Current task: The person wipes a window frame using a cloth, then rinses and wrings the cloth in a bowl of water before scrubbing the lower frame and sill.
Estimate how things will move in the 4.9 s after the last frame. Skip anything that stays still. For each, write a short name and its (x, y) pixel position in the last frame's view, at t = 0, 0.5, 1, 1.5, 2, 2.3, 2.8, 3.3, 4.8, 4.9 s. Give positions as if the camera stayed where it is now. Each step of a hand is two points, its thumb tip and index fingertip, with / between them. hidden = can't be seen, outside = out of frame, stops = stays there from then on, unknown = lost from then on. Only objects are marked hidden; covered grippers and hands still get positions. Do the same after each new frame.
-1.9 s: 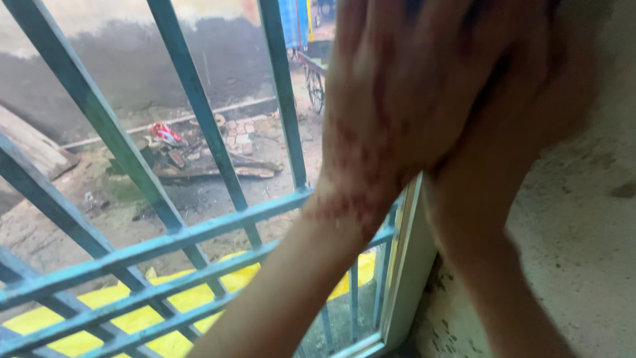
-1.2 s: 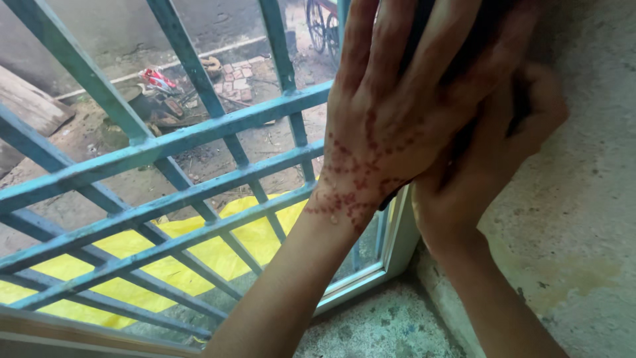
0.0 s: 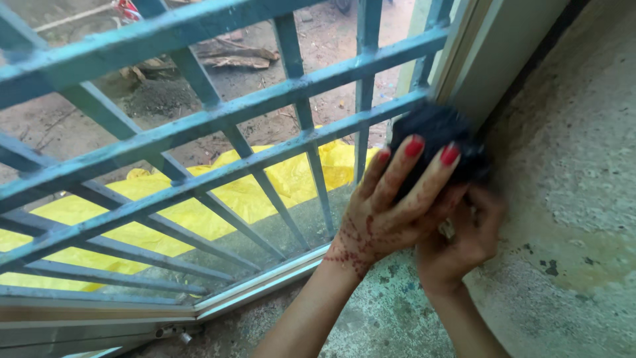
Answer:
dark cleaning cloth: (437, 147) (409, 213) (396, 237) (387, 234) (319, 277) (294, 286) (237, 313) outside outside outside
left hand: (441, 194)/(466, 175) (409, 242)/(419, 237) (404, 271)/(383, 244) (407, 231)/(362, 242) (308, 270)/(288, 290) (283, 276)/(271, 300) (225, 311)/(214, 316) outside outside outside
right hand: (424, 199)/(450, 184) (405, 243)/(418, 233) (410, 256)/(413, 243) (407, 251)/(411, 242) (346, 287)/(346, 264) (326, 300)/(319, 275) (271, 323)/(262, 301) outside outside outside

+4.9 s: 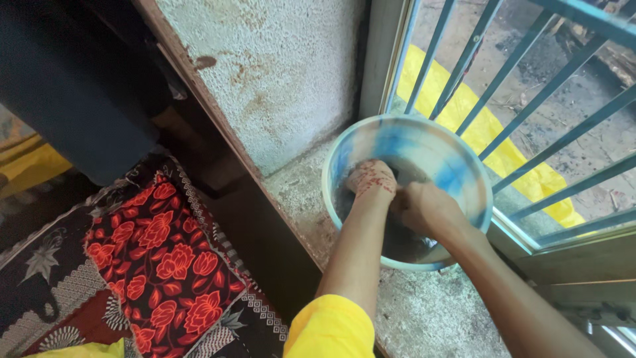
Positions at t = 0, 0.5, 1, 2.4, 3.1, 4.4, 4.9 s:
dark cleaning cloth: (399, 204) (409, 185) (451, 159) (403, 183) (387, 205) hidden hidden
left hand: (387, 173)/(374, 166) (418, 177)/(392, 145) (462, 168)/(445, 96) (379, 145)/(388, 147) (438, 147)/(442, 162) unknown
right hand: (402, 210)/(400, 204) (449, 150)/(440, 152) (451, 136)/(406, 141) (420, 160)/(430, 155) (390, 224)/(393, 201) unknown

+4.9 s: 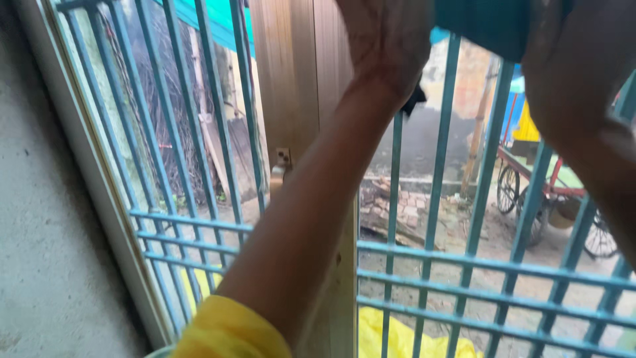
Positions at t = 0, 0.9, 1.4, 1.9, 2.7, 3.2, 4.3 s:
dark cleaning cloth: (477, 25) (448, 38) outside outside outside outside outside
left hand: (404, 24)/(394, 23) (463, 109)/(407, 39) (459, 14)/outside outside outside outside outside
right hand: (547, 52)/(544, 26) (475, 107)/(483, 61) (464, 42)/outside outside outside outside outside

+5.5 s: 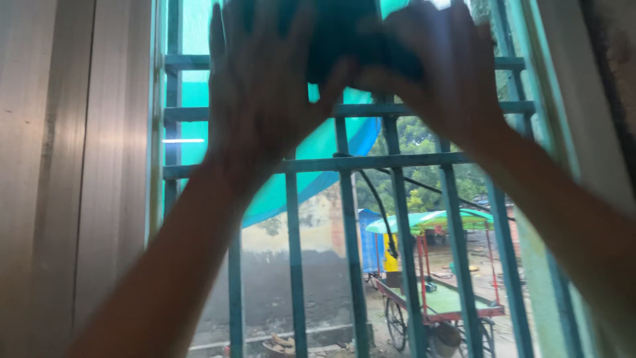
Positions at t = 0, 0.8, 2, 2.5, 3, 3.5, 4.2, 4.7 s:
dark cleaning cloth: (338, 40) hidden (478, 197) outside (466, 261) outside outside outside
left hand: (348, 71)/(314, 13) (425, 71)/(384, 49) (486, 227)/(452, 175) outside (495, 323)/(457, 278) outside outside outside

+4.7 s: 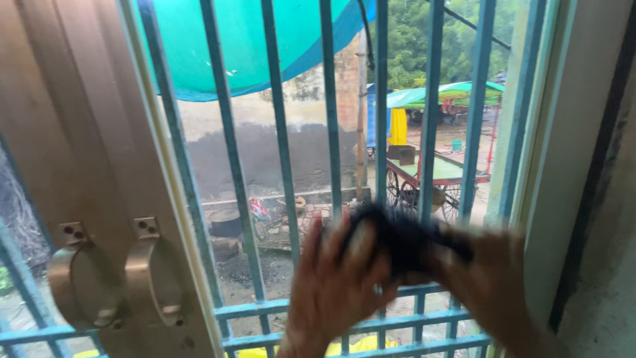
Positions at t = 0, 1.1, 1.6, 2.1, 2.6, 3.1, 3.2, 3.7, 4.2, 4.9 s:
dark cleaning cloth: (399, 244) (334, 282) (296, 116) (297, 352) (293, 223) outside outside (342, 274) outside (426, 355)
left hand: (397, 282)/(380, 258) (335, 309)/(314, 279) (273, 120)/(233, 84) outside/(272, 346) (294, 266)/(255, 238) outside outside (345, 306)/(312, 286) outside outside
right hand: (420, 275)/(427, 252) (360, 302)/(364, 282) (311, 143)/(318, 104) (329, 345)/(333, 328) (322, 262)/(326, 229) outside outside (376, 303)/(373, 281) outside outside

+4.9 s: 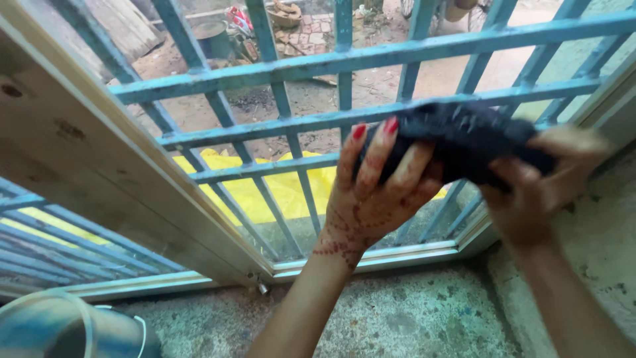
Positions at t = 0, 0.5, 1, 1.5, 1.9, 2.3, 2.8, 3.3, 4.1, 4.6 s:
dark cleaning cloth: (457, 141) (366, 252) (161, 296) outside outside (125, 336) (134, 356) outside outside outside
left hand: (426, 175)/(433, 159) (352, 272)/(348, 259) (168, 327)/(120, 325) outside outside/(82, 339) (120, 337)/(127, 324) (106, 356)/(111, 340) outside outside outside
right hand: (476, 169)/(504, 162) (379, 281)/(387, 258) (195, 326)/(184, 293) outside outside/(107, 349) (129, 351)/(115, 332) (120, 356)/(105, 341) outside/(69, 345) (34, 316)/(45, 349) (32, 326)/(18, 356)

